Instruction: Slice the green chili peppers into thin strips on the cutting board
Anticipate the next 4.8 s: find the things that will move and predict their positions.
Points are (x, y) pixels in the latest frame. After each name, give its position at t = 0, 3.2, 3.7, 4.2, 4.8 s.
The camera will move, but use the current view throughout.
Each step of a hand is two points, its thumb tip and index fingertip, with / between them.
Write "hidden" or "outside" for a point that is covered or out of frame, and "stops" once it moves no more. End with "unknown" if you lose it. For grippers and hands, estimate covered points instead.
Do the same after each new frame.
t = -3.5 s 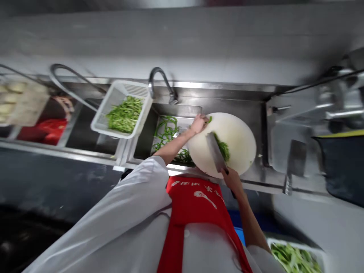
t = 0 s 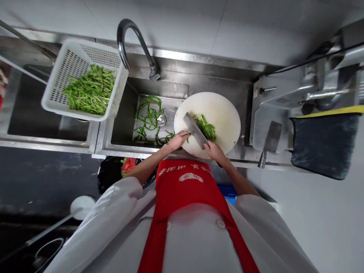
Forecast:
steel cleaver with black handle: (196, 132) (211, 140) (246, 155) (259, 163) (244, 149)
left hand: (188, 138)/(193, 137) (151, 132)/(152, 131) (209, 121)/(207, 111) (231, 146)/(238, 139) (214, 124)/(210, 116)
right hand: (205, 145)/(206, 146) (217, 156)/(219, 161) (241, 166)/(243, 173) (253, 176)/(252, 183) (243, 161)/(243, 167)

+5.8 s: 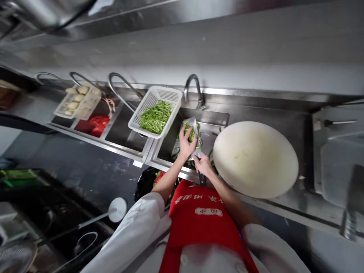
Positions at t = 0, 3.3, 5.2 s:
steel cleaver with black handle: hidden (260, 168) (239, 174)
long green chili pepper: hidden (210, 149) (242, 160)
left hand: (196, 136)/(192, 128) (213, 151)/(215, 146) (215, 157)/(218, 156)

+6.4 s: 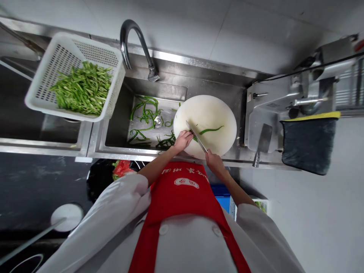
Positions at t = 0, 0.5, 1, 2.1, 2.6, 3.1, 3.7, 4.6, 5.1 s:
steel cleaver with black handle: (198, 139) (195, 137) (194, 134) (205, 137) (207, 136) (201, 138) (197, 132) (192, 129) (193, 131)
long green chili pepper: (206, 131) (206, 131) (207, 130) (197, 139) (199, 140) (199, 135) (200, 132) stops
left hand: (192, 138)/(194, 137) (192, 138)/(194, 136) (189, 135)/(192, 135) (191, 136)/(193, 136) (195, 138)/(196, 138) (195, 137)/(196, 137) (195, 138)/(196, 137) (188, 132)/(190, 132) (189, 133)/(191, 132)
right hand: (206, 153)/(206, 153) (203, 150)/(204, 151) (203, 148)/(204, 149) (211, 152)/(210, 154) (214, 153)/(215, 154) (209, 152)/(209, 154) (206, 148)/(206, 149) (202, 145)/(202, 146) (202, 146)/(201, 147)

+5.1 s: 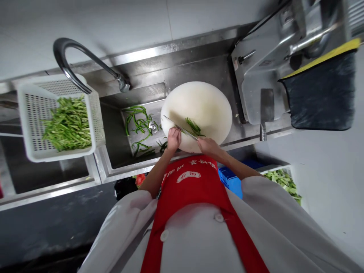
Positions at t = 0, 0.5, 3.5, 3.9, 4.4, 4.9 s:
steel cleaver with black handle: (183, 129) (181, 128) (209, 131) (202, 138) (190, 137) (199, 134)
long green chili pepper with hooked tip: hidden hidden (161, 138) (175, 151) (172, 153) (172, 153)
left hand: (180, 131)/(183, 130) (176, 130)/(178, 128) (175, 133)/(177, 127) (174, 141)/(173, 135) (155, 153)/(158, 149) (170, 141)/(173, 138)
right hand: (197, 141)/(197, 142) (197, 141)/(197, 142) (205, 152)/(213, 141) (204, 158)/(207, 148) (193, 160)/(195, 150) (201, 157)/(205, 147)

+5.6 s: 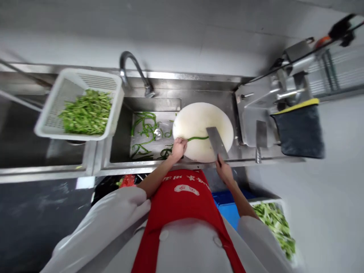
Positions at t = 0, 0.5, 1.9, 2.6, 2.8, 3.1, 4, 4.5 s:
steel cleaver with black handle: (217, 145) (224, 146) (217, 138) (213, 141) (212, 139) (211, 138) (211, 134) (209, 132)
long green chili pepper with hooked tip: (197, 138) (206, 136) (222, 125) (220, 127) (221, 127) (224, 127) (222, 125) (223, 123)
left hand: (187, 144)/(189, 142) (201, 150)/(202, 148) (209, 140)/(210, 139) (209, 142)/(210, 142) (209, 142)/(210, 142) (209, 142)/(209, 142) (206, 141)/(207, 143) (205, 135)/(205, 135)
right hand: (216, 162)/(219, 154) (226, 157)/(224, 161) (222, 152)/(224, 152) (222, 158)/(220, 155) (220, 157)/(218, 152) (217, 154)/(217, 149) (216, 152)/(215, 150) (215, 152)/(213, 150)

